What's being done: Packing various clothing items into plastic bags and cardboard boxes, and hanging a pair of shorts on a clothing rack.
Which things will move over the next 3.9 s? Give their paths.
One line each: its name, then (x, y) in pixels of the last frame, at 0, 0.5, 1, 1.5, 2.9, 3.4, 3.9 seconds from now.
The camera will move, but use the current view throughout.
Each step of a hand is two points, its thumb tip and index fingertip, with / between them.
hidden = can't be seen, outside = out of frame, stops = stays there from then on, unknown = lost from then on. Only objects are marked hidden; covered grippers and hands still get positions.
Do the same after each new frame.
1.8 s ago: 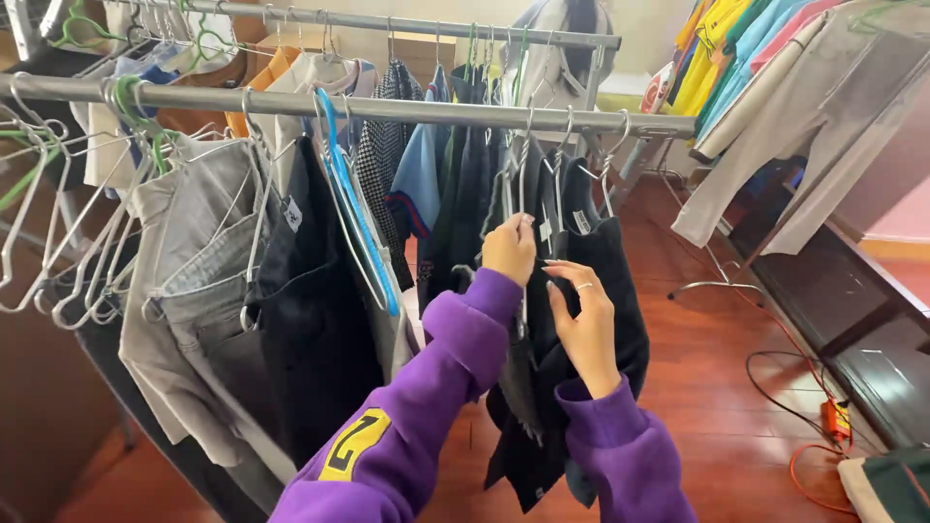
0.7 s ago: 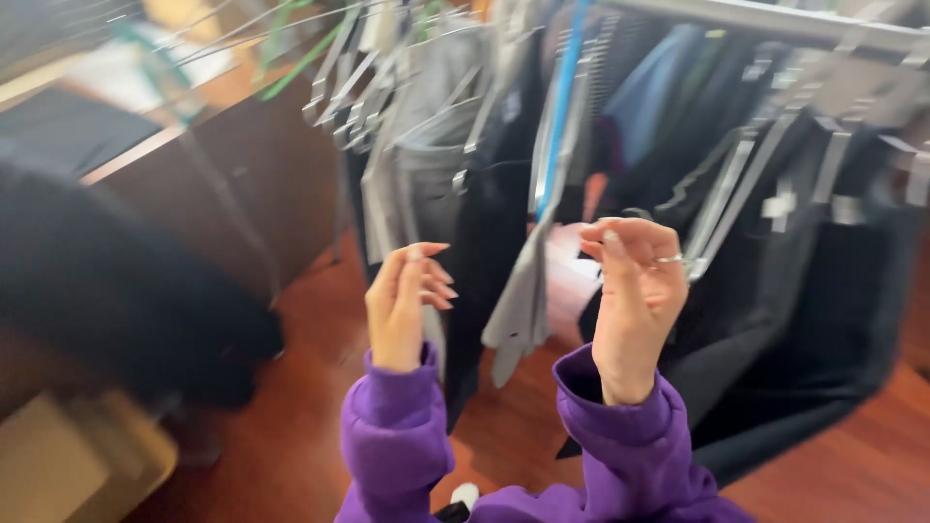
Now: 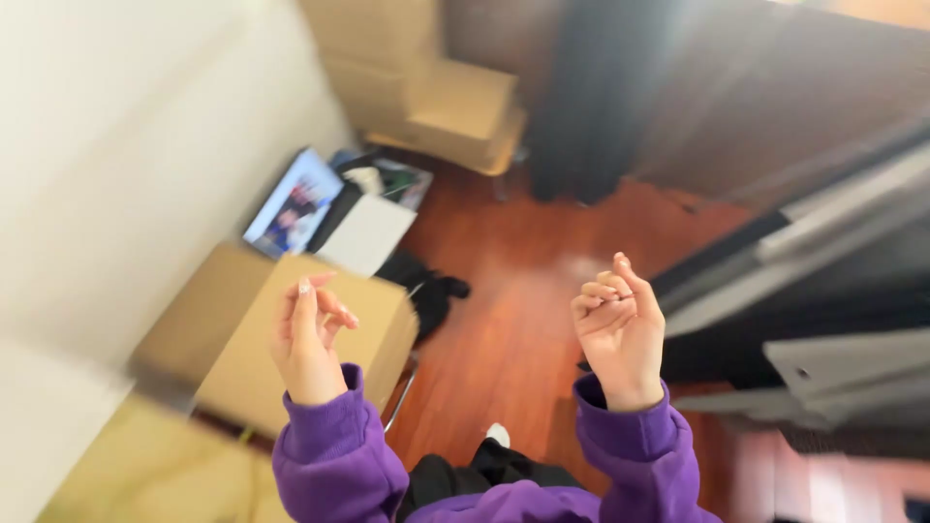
left hand: (307, 288)/(326, 277) outside outside outside outside outside outside
right hand: (623, 272)/(624, 262) (337, 518)/(332, 511) outside outside outside outside outside

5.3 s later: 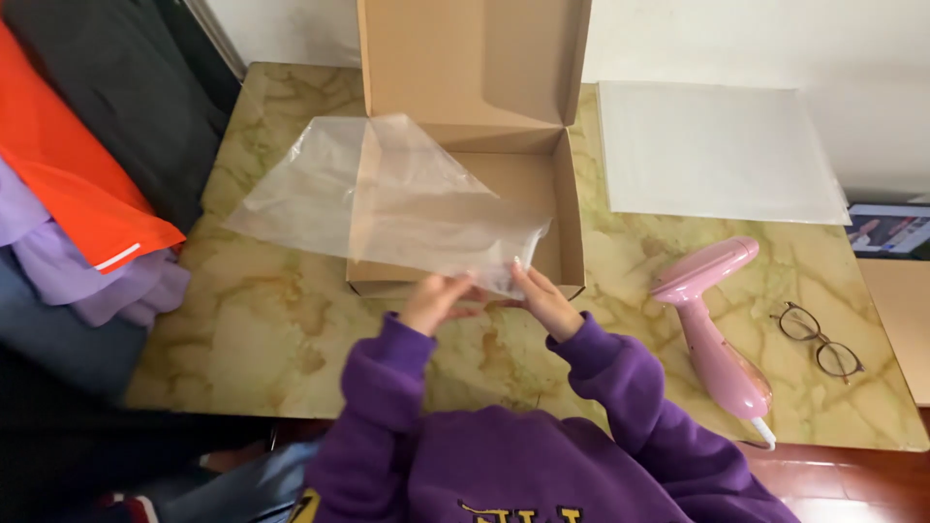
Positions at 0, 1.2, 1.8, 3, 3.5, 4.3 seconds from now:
clear plastic bag: (389, 203) (383, 202) (413, 216) (495, 213) (641, 221) (731, 177)
left hand: (476, 277)/(476, 275) (493, 287)/(498, 301) (476, 292)/(474, 320) (424, 265)/(447, 256) (476, 255)/(476, 250) (606, 207)/(592, 196)
right hand: (510, 262)/(498, 261) (506, 280)/(499, 302) (561, 221)/(555, 235) (632, 274)/(631, 255) (788, 292)/(785, 280) (835, 238)/(842, 230)

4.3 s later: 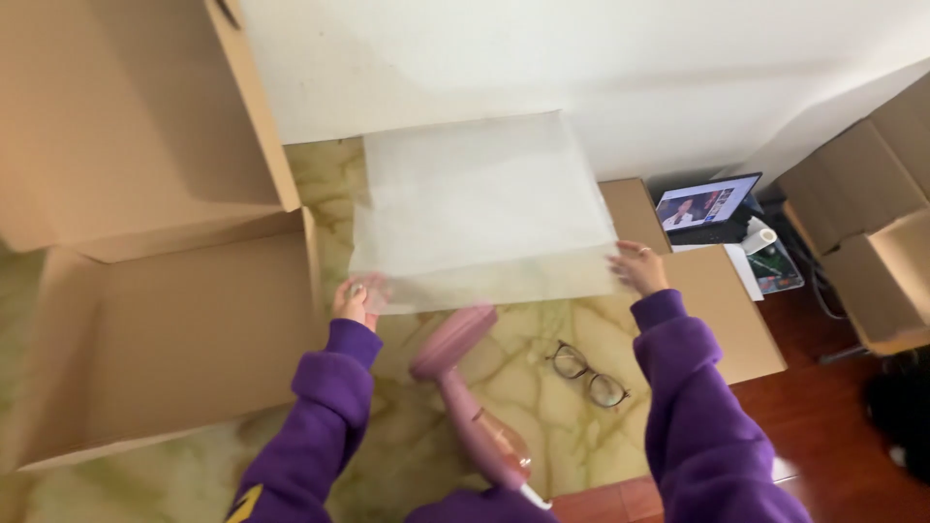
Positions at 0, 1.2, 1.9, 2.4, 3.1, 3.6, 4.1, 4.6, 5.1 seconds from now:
clear plastic bag: (482, 225) (483, 189) (480, 187) (485, 192) stops
brown cardboard mailer box: (167, 327) (167, 327) (167, 327) (167, 327) (167, 327) (216, 304) (230, 299) (227, 285) (94, 375)
left hand: (366, 281)/(355, 269) (394, 244)/(386, 222) (439, 250)/(425, 232) (414, 250)/(407, 230) (153, 269)/(134, 262) (72, 205)/(71, 194) (71, 213)/(80, 209) (91, 276)/(96, 279) outside
right hand: (608, 255)/(616, 244) (602, 215)/(605, 207) (539, 236)/(546, 212) (552, 227)/(560, 203) (421, 250)/(444, 270) (272, 257)/(289, 290) (234, 286)/(253, 313) (170, 303)/(232, 221) (251, 328)/(175, 290)

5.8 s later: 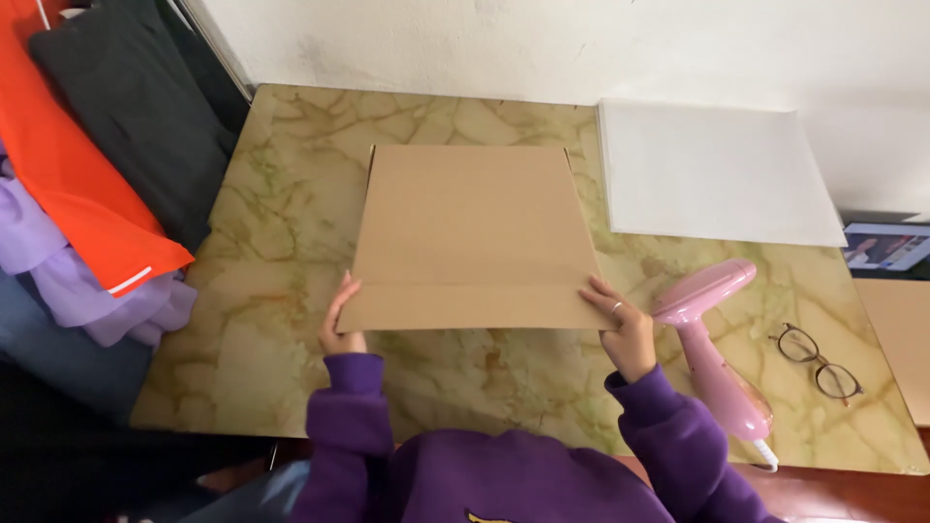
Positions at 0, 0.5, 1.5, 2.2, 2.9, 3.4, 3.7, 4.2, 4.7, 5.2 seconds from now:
brown cardboard mailer box: (474, 232) (478, 232) (473, 247) (476, 246) (474, 233) (477, 251) (478, 254) (636, 255) (884, 373) outside
left hand: (360, 312)/(361, 287) (373, 329)/(371, 302) (370, 336)/(367, 304) (395, 343)/(355, 298) (405, 326)/(371, 289) (357, 315)/(353, 325) (347, 308)/(355, 323) (455, 276)/(454, 275) (655, 301)/(646, 301) (810, 361)/(789, 353)
right hand: (607, 327)/(580, 294) (602, 339)/(574, 301) (588, 342)/(567, 305) (598, 327)/(614, 294) (561, 325)/(583, 288) (594, 299)/(594, 303) (589, 319)/(576, 318) (735, 418)/(723, 392) outside outside

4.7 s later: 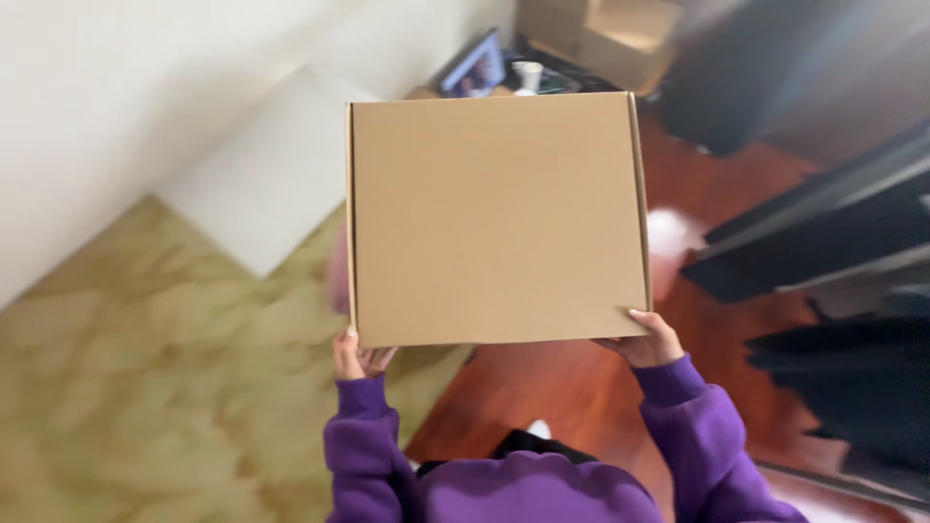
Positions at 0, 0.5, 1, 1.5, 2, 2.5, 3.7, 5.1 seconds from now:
brown cardboard mailer box: (497, 221) (635, 174) (700, 148) (655, 51) outside (531, 2) (411, 62) (411, 99)
left hand: (347, 329)/(347, 327) (470, 245)/(461, 247) (527, 216)/(515, 222) (458, 158)/(447, 161) (442, 155)/(412, 165) (446, 174)/(418, 159) (441, 166)/(420, 150) (442, 167)/(421, 151)
right hand: (629, 317)/(611, 302) (729, 283)/(712, 268) (782, 253)/(759, 238) (726, 140)/(707, 139) (660, 50)/(643, 65) (589, 24)/(576, 45) (462, 69)/(464, 65) (456, 96)/(449, 95)

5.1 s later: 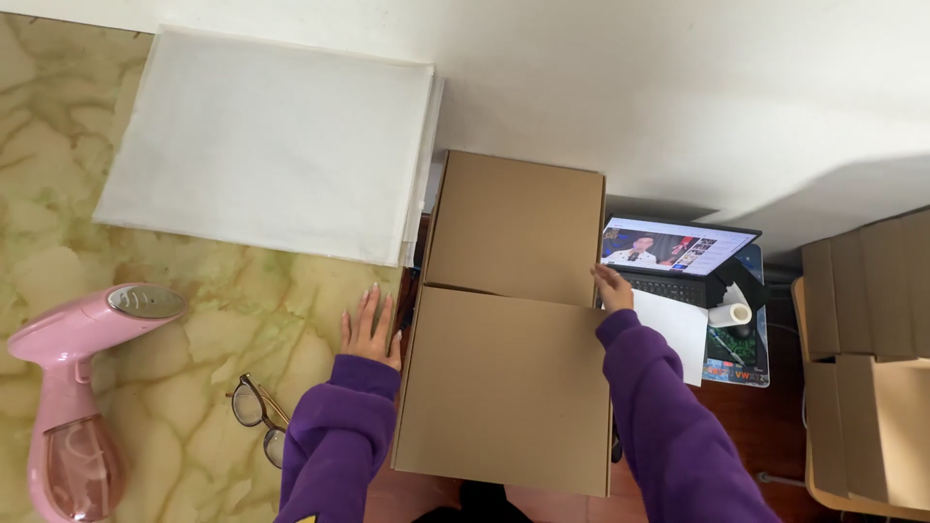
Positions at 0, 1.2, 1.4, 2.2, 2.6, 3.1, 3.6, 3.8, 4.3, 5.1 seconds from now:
brown cardboard mailer box: (506, 389) (515, 397) (519, 398) (512, 393) (477, 386) (480, 387) (509, 403) (541, 408) (547, 407) (681, 412)
left hand: (398, 330)/(390, 296) (397, 334)/(391, 300) (397, 334)/(391, 300) (397, 335)/(391, 299) (397, 336)/(392, 299) (397, 336)/(392, 297) (399, 334)/(392, 297) (399, 334)/(391, 296) (398, 331)/(393, 295) (413, 307)/(425, 294)
right hand: (597, 273)/(596, 263) (589, 355)/(608, 379) (591, 342)/(598, 368) (610, 344)/(596, 368) (566, 349)/(580, 357) (577, 352)/(582, 365) (623, 399)/(633, 403) (652, 402)/(658, 407) (640, 407)/(637, 416) outside/(816, 478)

